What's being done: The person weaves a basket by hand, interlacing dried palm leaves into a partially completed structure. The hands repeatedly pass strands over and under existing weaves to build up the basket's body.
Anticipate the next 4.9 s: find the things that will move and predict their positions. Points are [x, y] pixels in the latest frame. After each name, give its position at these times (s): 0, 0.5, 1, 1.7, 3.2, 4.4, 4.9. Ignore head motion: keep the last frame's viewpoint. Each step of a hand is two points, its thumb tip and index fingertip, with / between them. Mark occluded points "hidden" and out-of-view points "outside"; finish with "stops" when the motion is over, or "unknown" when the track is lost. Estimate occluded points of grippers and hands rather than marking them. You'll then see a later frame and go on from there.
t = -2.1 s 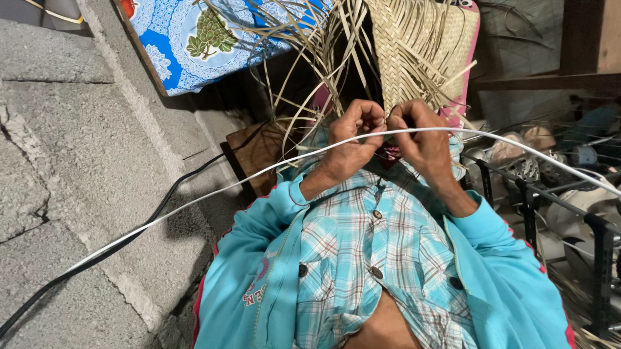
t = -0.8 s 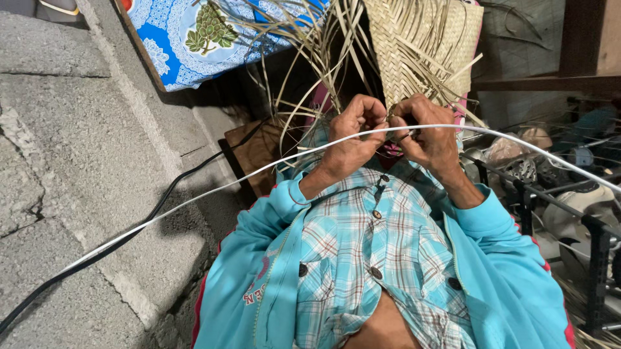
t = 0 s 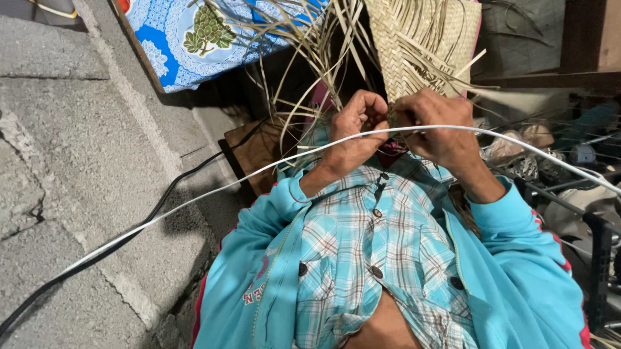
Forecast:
left hand: [387, 123]/[384, 109] [394, 121]/[395, 105] [391, 111]/[390, 104] [386, 111]/[383, 108] [387, 126]/[381, 109] [387, 133]/[384, 123] [386, 120]/[390, 111]
right hand: [394, 121]/[403, 105] [406, 108]/[409, 102] [399, 112]/[400, 100] [398, 120]/[401, 123] [399, 136]/[403, 131] [395, 137]/[396, 134] [397, 114]/[405, 118]

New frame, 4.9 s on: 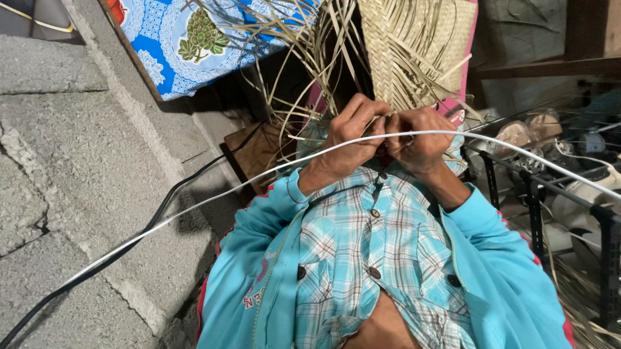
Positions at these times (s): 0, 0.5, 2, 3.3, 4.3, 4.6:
partially woven palm leaf basket: [413, 51] [413, 54] [408, 62] stops
left hand: [382, 121]/[385, 112] [386, 136]/[377, 126] [368, 126]/[365, 122] [374, 117]/[351, 92] [384, 121]/[362, 95] [379, 122]/[363, 99]
right hand: [393, 113]/[401, 118] [389, 137]/[393, 129] [405, 153]/[406, 146] [431, 161]/[415, 141] [430, 158]/[406, 131] [418, 149]/[404, 131]

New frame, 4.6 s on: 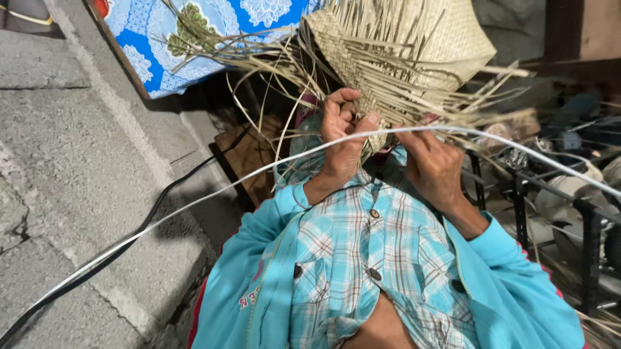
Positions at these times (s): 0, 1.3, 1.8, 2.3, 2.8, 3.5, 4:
left hand: [373, 118]/[356, 95] [378, 120]/[382, 113] [376, 117]/[374, 112] [378, 122]/[379, 115] [378, 121]/[376, 119] [383, 120]/[376, 116] [384, 120]/[381, 116]
right hand: [412, 144]/[398, 126] [404, 133]/[403, 124] [405, 129]/[406, 125] [406, 129]/[406, 125] [405, 130]/[405, 127] [404, 129]/[404, 123] [408, 137]/[403, 124]

